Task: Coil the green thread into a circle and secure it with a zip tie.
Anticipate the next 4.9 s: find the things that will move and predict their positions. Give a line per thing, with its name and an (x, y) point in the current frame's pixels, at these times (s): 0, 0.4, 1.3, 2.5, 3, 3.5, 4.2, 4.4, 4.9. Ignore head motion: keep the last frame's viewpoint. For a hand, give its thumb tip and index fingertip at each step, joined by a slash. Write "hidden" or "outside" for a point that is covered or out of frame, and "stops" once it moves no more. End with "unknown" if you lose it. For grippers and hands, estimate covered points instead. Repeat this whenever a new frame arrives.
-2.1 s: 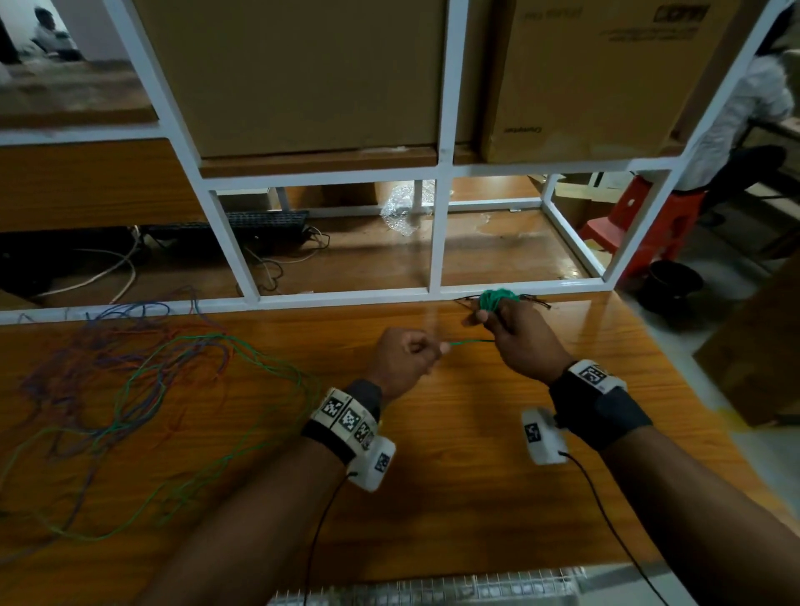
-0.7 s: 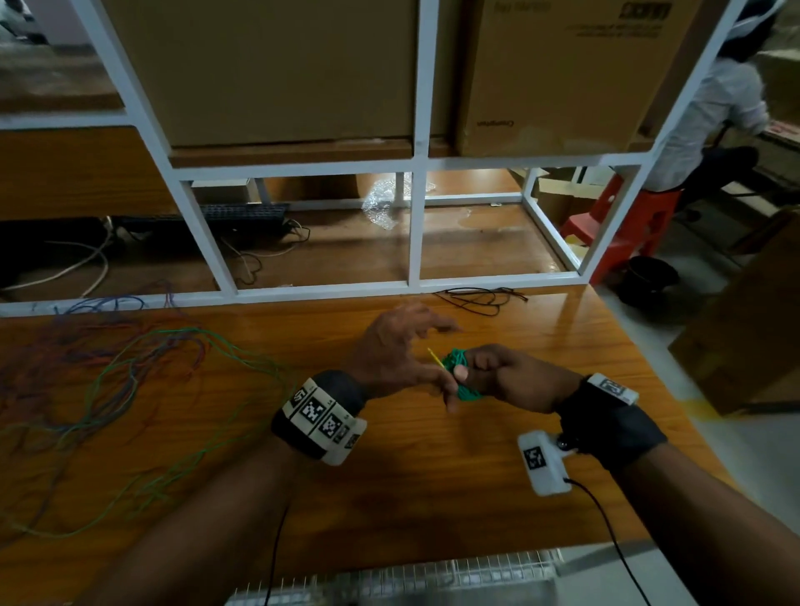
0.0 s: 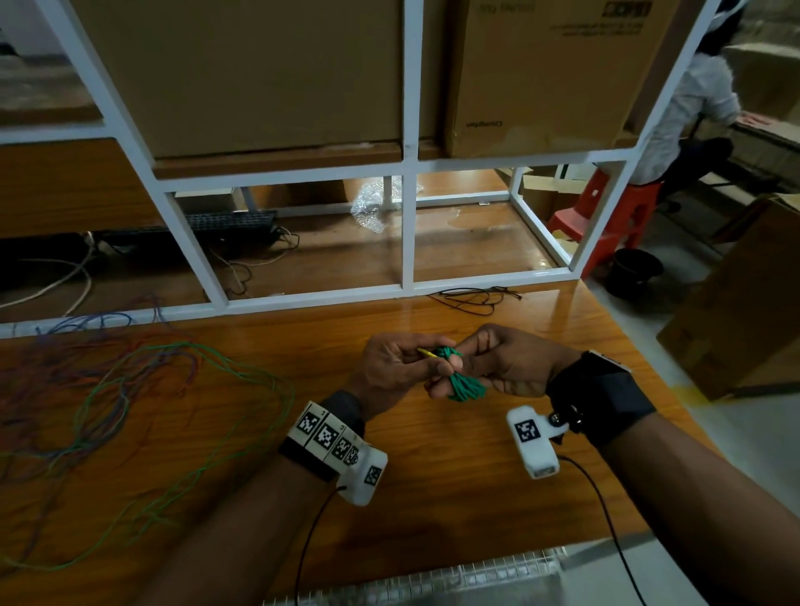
coiled green thread with yellow tip: (461, 379) (450, 364) (449, 342) (428, 375) (478, 360) (458, 329) (440, 350) (433, 364) (451, 371)
black zip tie: hidden hidden hidden hidden hidden (483, 299) (479, 362) stops
left hand: (441, 362)/(447, 340) (430, 345)/(435, 329) (444, 326)/(439, 309) (418, 362)/(422, 341) (476, 345)/(470, 340) (441, 319)/(438, 319) (426, 339)/(423, 339) (421, 353)/(416, 352) (440, 359)/(434, 357)
right hand: (446, 368)/(438, 381) (449, 318)/(438, 358) (462, 297)/(453, 325) (439, 373)/(439, 351) (494, 350)/(478, 336) (496, 307)/(490, 311) (502, 368)/(504, 362) (508, 367)/(504, 363) (496, 372)/(499, 373)

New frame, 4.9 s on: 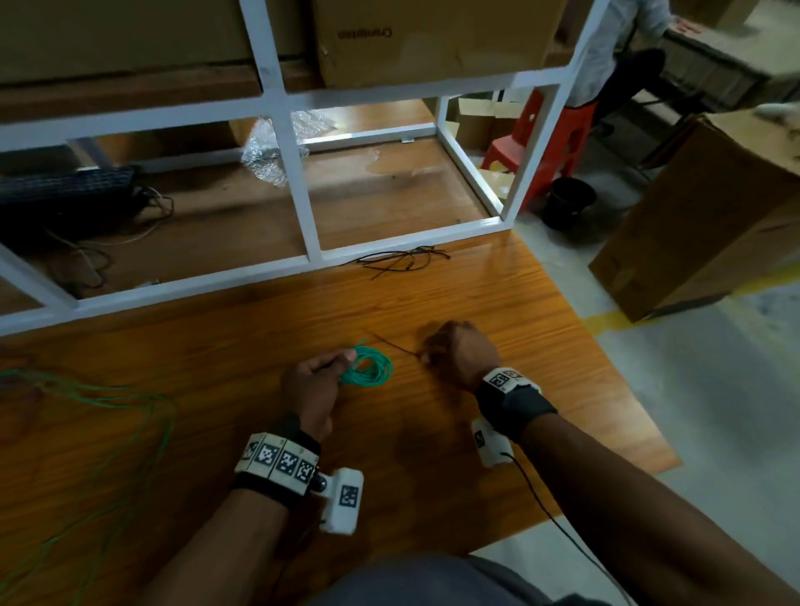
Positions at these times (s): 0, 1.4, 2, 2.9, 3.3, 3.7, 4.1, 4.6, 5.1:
coiled green thread with yellow tip: (368, 365) (327, 369) (316, 379) (330, 379) (352, 384) (361, 374) (350, 367) (359, 382) (353, 375)
black zip tie: (399, 346) hidden (354, 385) (339, 389) (352, 392) (345, 358) (345, 371) (351, 358) (343, 343)
left hand: (352, 353)/(347, 351) (308, 361)/(304, 360) (297, 372)/(292, 373) (309, 367)/(306, 370) (332, 372)/(331, 377) (341, 364)/(343, 359) (332, 356)/(329, 351) (344, 363)/(338, 357) (336, 357)/(329, 348)
right hand: (421, 356)/(425, 354) (384, 389)/(388, 380) (377, 389)/(384, 382) (364, 406)/(374, 401) (372, 406)/(375, 401) (389, 403)/(376, 391) (393, 400)/(404, 364) (368, 353)/(363, 347) (355, 340)/(346, 337)

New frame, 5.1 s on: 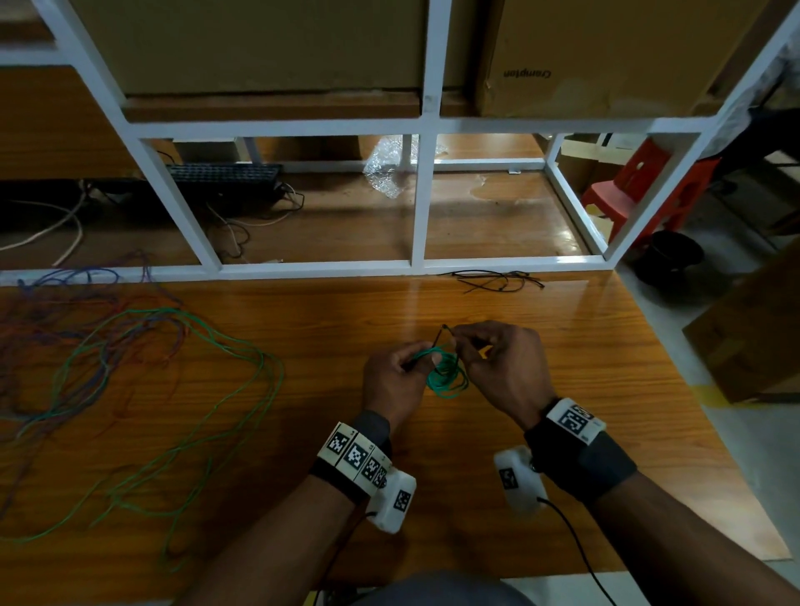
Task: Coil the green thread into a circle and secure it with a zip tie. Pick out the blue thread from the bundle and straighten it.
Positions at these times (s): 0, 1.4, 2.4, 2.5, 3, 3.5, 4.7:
coiled green thread with yellow tip: (445, 372) (445, 365) (453, 387) (454, 387) (465, 412) (485, 375) (580, 322)
black zip tie: (445, 340) (444, 339) (474, 334) (478, 333) (488, 361) (480, 346) (585, 284)
left hand: (434, 352)/(428, 343) (439, 341)/(436, 331) (459, 363)/(465, 353) (462, 361)/(470, 352) (475, 379)/(486, 374) (493, 344)/(498, 342) (439, 381)/(439, 376)
right hand: (461, 338)/(452, 333) (459, 345)/(450, 337) (498, 284)/(501, 297) (509, 274)/(510, 288) (533, 297)/(529, 291) (583, 264)/(563, 270) (537, 325)/(542, 328)

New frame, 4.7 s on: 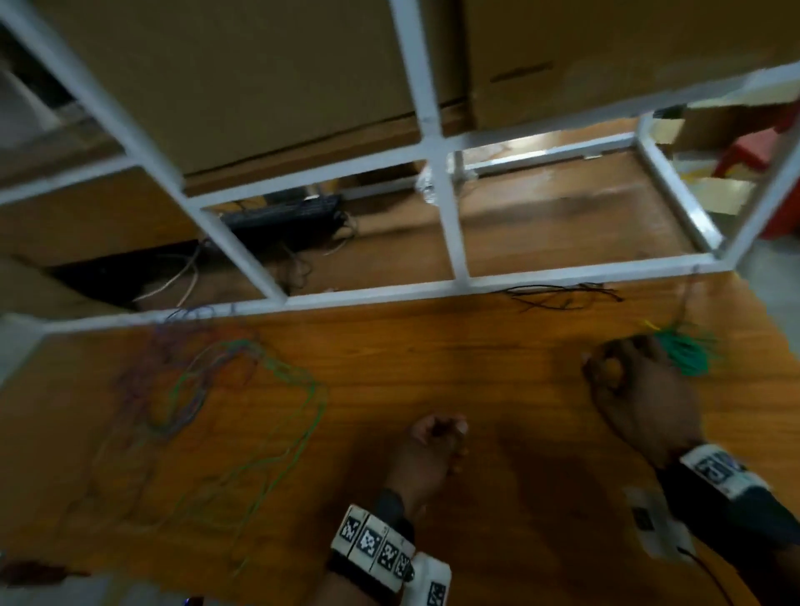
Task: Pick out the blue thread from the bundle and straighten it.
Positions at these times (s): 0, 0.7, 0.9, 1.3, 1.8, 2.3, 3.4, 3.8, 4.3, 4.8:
long loose green thread: (275, 406) (275, 406) (275, 406) (184, 420) (278, 364) (317, 378) (284, 388) (287, 379) (312, 365) (301, 375)
left hand: (463, 426)/(464, 420) (118, 434)/(111, 423) (138, 446)/(144, 441) (46, 371)/(42, 374) (154, 388)/(145, 333) (223, 363)/(221, 356) (192, 340)/(199, 341) (158, 320)/(168, 320) (194, 338)/(197, 337) (193, 338)/(203, 344)
right hand: (588, 363)/(597, 365) (236, 431)/(237, 441) (225, 433)/(226, 440) (113, 405)/(102, 380) (186, 306)/(180, 313) (363, 334)/(379, 338) (233, 341)/(260, 317) (265, 419)/(268, 439) (271, 377)/(273, 393) (263, 392)/(274, 427)

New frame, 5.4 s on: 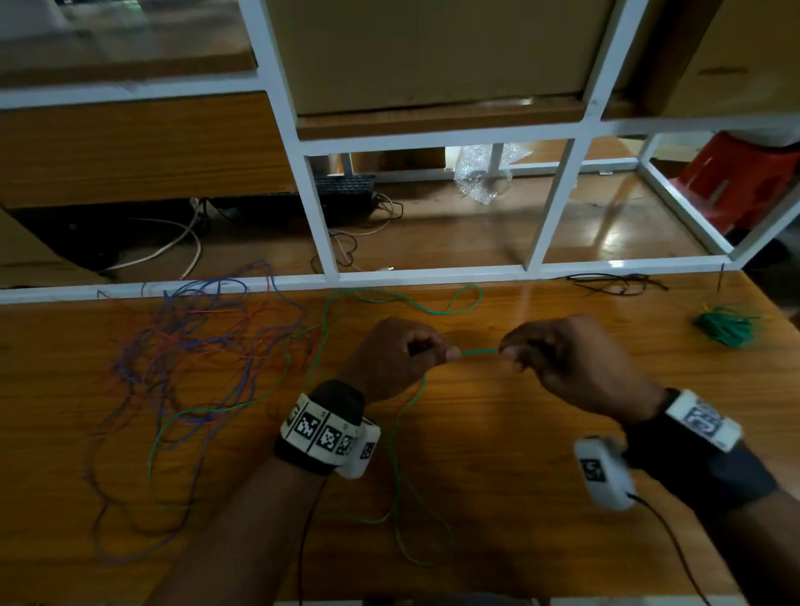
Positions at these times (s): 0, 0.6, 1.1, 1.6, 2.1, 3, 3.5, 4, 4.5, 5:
long loose green thread: (431, 362) (464, 380) (459, 348) (474, 407) (454, 372) (473, 368) (471, 358) (448, 365) (508, 352) (486, 375)
left hand: (454, 350)/(443, 358) (471, 351)/(465, 352) (394, 347)/(394, 342) (455, 379)/(459, 383) (394, 370)/(402, 368) (368, 340)/(366, 326) (443, 336)/(448, 335) (308, 333)/(312, 338) (507, 361)/(507, 372) (438, 397)/(427, 402)
right hand: (518, 346)/(506, 352) (481, 364)/(473, 350) (615, 341)/(605, 344) (470, 383)/(458, 376) (574, 385)/(556, 378) (540, 364)/(542, 389) (511, 365)/(511, 380) (595, 364)/(583, 382) (539, 352)/(537, 369) (629, 344)/(627, 358)

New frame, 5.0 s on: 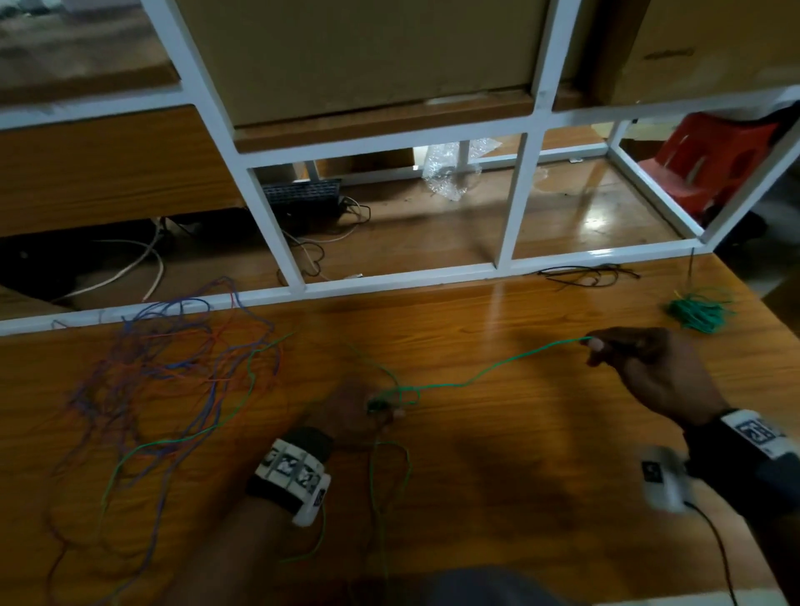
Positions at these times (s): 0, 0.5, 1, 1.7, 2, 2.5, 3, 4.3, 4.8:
long loose green thread: (450, 385) (434, 360) (436, 367) (471, 360) (475, 355) (466, 371) (450, 354) (477, 380) (486, 424)
left hand: (404, 411)/(393, 416) (442, 380)/(436, 379) (371, 373)/(373, 389) (464, 348)/(465, 332) (454, 339)/(467, 341) (445, 345)/(452, 361) (416, 334)/(421, 351) (456, 365)/(453, 383) (447, 397)/(435, 404)
right hand: (591, 344)/(589, 359) (453, 393)/(440, 377) (547, 386)/(538, 376) (491, 410)/(497, 409) (476, 367)/(465, 341) (483, 379)/(480, 376) (496, 371)/(490, 369) (510, 385)/(508, 402) (542, 423)/(542, 374)

